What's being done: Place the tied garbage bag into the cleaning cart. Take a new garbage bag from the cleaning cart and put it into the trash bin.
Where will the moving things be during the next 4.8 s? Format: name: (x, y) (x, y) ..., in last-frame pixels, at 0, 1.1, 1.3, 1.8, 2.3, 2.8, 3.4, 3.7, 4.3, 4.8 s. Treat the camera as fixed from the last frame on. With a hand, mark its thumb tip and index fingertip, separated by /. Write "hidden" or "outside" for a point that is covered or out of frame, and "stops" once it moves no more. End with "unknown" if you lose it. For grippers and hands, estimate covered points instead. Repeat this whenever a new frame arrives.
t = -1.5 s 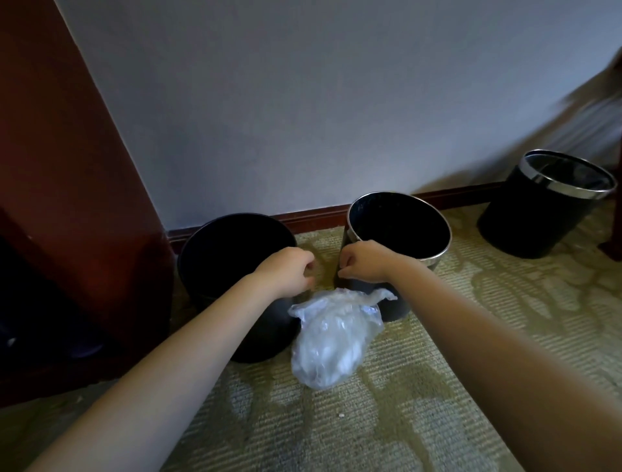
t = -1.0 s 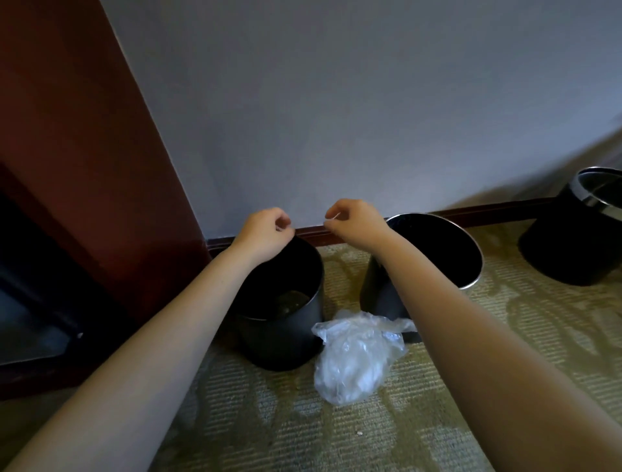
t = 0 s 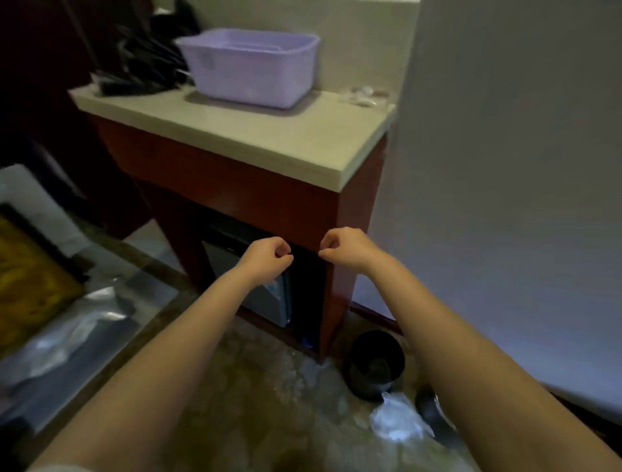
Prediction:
clear plastic bin liner: hidden outside outside outside outside outside outside outside (136, 258) (322, 391)
left hand: (293, 251)/(291, 248) outside outside outside outside outside outside outside (162, 294)/(186, 264) (315, 374)/(355, 344)
right hand: (318, 251)/(320, 249) outside outside outside outside outside outside outside/(18, 161) (183, 291)/(226, 271) (371, 419)/(427, 422)

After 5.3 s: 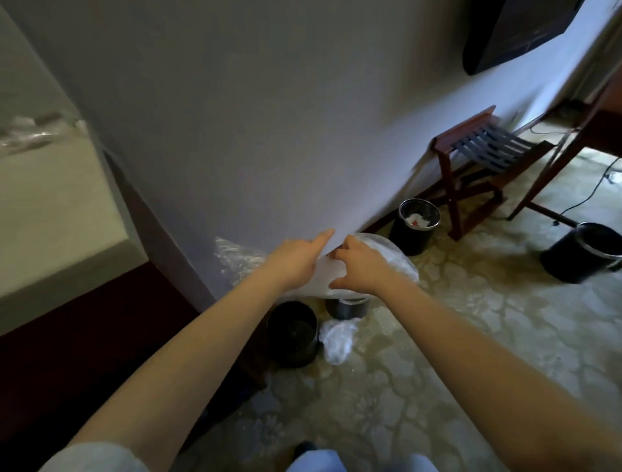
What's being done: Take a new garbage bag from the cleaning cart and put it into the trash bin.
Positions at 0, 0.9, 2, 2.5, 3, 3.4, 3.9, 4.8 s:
clear plastic bin liner: (321, 270) (301, 238) (295, 308) (293, 313) (294, 314) (294, 315) (296, 320) (292, 323)
left hand: (312, 253)/(330, 221) (300, 266)/(286, 260) (283, 321)/(284, 322) (289, 318)/(288, 317) (288, 314)/(280, 312) (279, 317)/(267, 317) (304, 308)/(296, 297) (289, 320)/(291, 318)
right hand: (323, 281)/(327, 257) (303, 254)/(310, 254) (296, 313)/(299, 312) (297, 316)/(298, 312) (295, 311)/(295, 305) (304, 304)/(305, 303) (301, 301)/(302, 305) (299, 316)/(284, 305)

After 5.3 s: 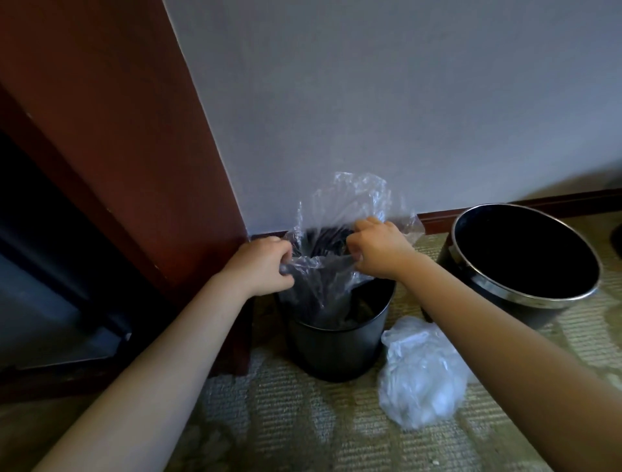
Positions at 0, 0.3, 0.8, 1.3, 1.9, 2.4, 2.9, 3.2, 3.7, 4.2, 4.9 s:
tied white garbage bag: (422, 373) (422, 373) (422, 373) (422, 373) (422, 373) (422, 373) (422, 373) (435, 391) (525, 442) (485, 441) (485, 441)
clear plastic bin liner: (335, 248) (345, 244) (339, 250) (340, 260) (343, 278) (338, 270) (333, 266) (334, 266) (330, 267) (333, 267) (333, 279)
left hand: (290, 274)/(289, 263) (346, 283)/(330, 273) (292, 265)/(285, 259) (289, 333)/(289, 331) (322, 353)/(303, 355) (335, 335)/(317, 317) (403, 313)/(379, 303) (398, 317)/(372, 316) (401, 313)/(373, 315) (349, 298)/(329, 308) (318, 258)/(303, 224)
right hand: (356, 257)/(355, 257) (362, 246)/(360, 243) (380, 254)/(371, 247) (404, 314)/(397, 312) (385, 324)/(393, 326) (362, 335)/(364, 307) (427, 367)/(421, 321) (436, 358)/(430, 341) (501, 382)/(495, 353) (389, 310)/(374, 297) (348, 233)/(340, 201)

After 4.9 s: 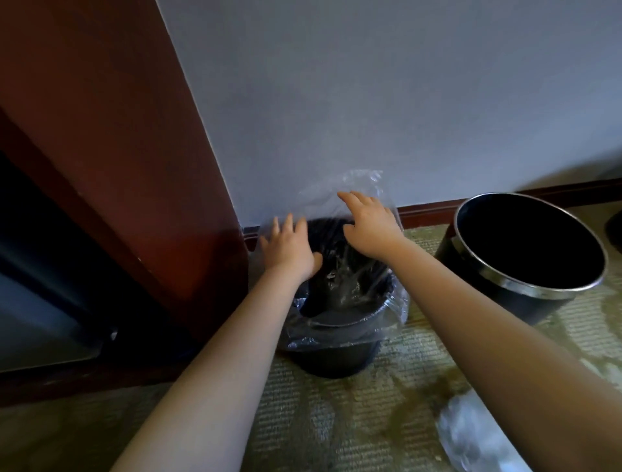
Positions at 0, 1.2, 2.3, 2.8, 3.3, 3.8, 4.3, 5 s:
clear plastic bin liner: (332, 272) (341, 283) (330, 285) (327, 285) (324, 286) (323, 281) (327, 282) (329, 282)
left hand: (316, 250)/(300, 215) (316, 242)/(304, 221) (338, 342)/(337, 325) (306, 343)/(302, 320) (349, 285)/(343, 286) (331, 307)/(323, 310) (302, 238)/(281, 231) (263, 237)/(262, 255)
right hand: (348, 224)/(340, 190) (375, 222)/(376, 247) (379, 353)/(369, 331) (355, 322)/(360, 300) (368, 245)/(365, 244) (362, 267)/(363, 269) (324, 248)/(321, 210) (295, 243)/(308, 248)

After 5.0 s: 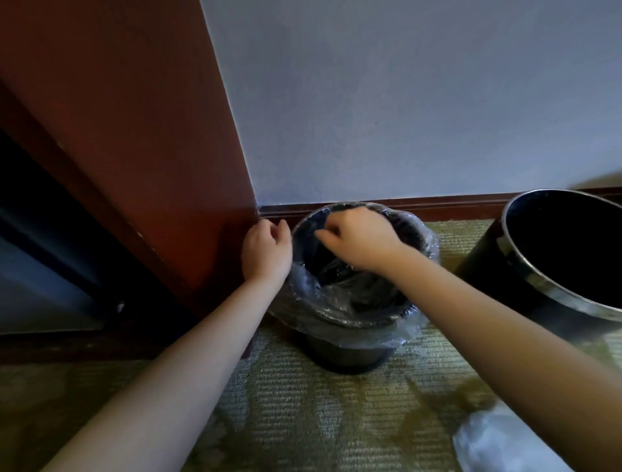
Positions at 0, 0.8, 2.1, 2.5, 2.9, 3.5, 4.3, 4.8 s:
clear plastic bin liner: (355, 277) (359, 284) (407, 275) stops
black bin sleeve with chrome rim: (554, 268) (554, 268) (551, 279) (550, 278) (592, 253) outside (427, 146) (383, 189)
left hand: (281, 218)/(279, 238) (299, 274)/(280, 249) (542, 246)/(511, 210) (524, 264)/(499, 219) (547, 242)/(527, 188) outside (331, 25)/outside (287, 107)/(308, 74)
right hand: (316, 228)/(330, 235) (339, 327)/(360, 319) outside outside outside outside outside/(605, 21) (528, 112)/(514, 108)

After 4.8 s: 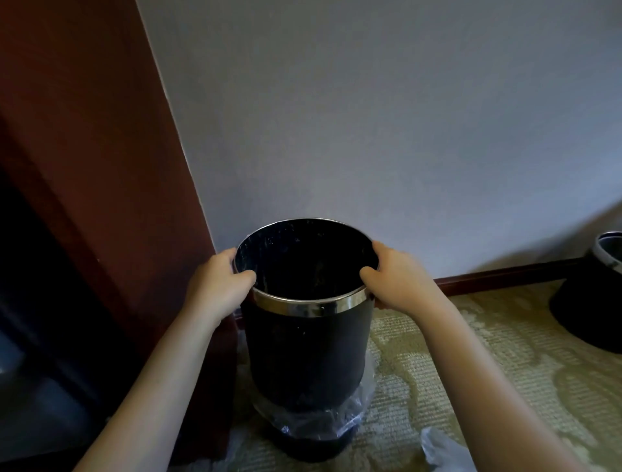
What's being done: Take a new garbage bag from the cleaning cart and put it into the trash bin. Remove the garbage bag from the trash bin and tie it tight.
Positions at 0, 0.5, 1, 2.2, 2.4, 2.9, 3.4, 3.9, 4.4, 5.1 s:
tied white garbage bag: (446, 453) (446, 453) (446, 453) (446, 453) (446, 453) (446, 453) outside (435, 293) outside hidden
clear plastic bin liner: (311, 417) (311, 417) (311, 417) (306, 349) (310, 348) (310, 348) (310, 348) (310, 348) (310, 348) hidden
black bin sleeve with chrome rim: (307, 309) (302, 331) (305, 363) (312, 365) (312, 365) (312, 365) (312, 365) (312, 365) (312, 365) hidden
left hand: (249, 275)/(259, 261) (249, 306)/(251, 281) (257, 360)/(255, 340) (293, 378)/(293, 381) (313, 340)/(318, 335) (477, 442)/(468, 403) (449, 417)/(446, 421) (418, 259)/(416, 256) outside unknown
right hand: (369, 269)/(366, 263) (355, 308)/(364, 294) (347, 363)/(370, 324) (319, 378)/(335, 385) (336, 334)/(337, 328) (482, 427)/(477, 409) (491, 450)/(496, 442) (466, 260)/(468, 250) outside unknown

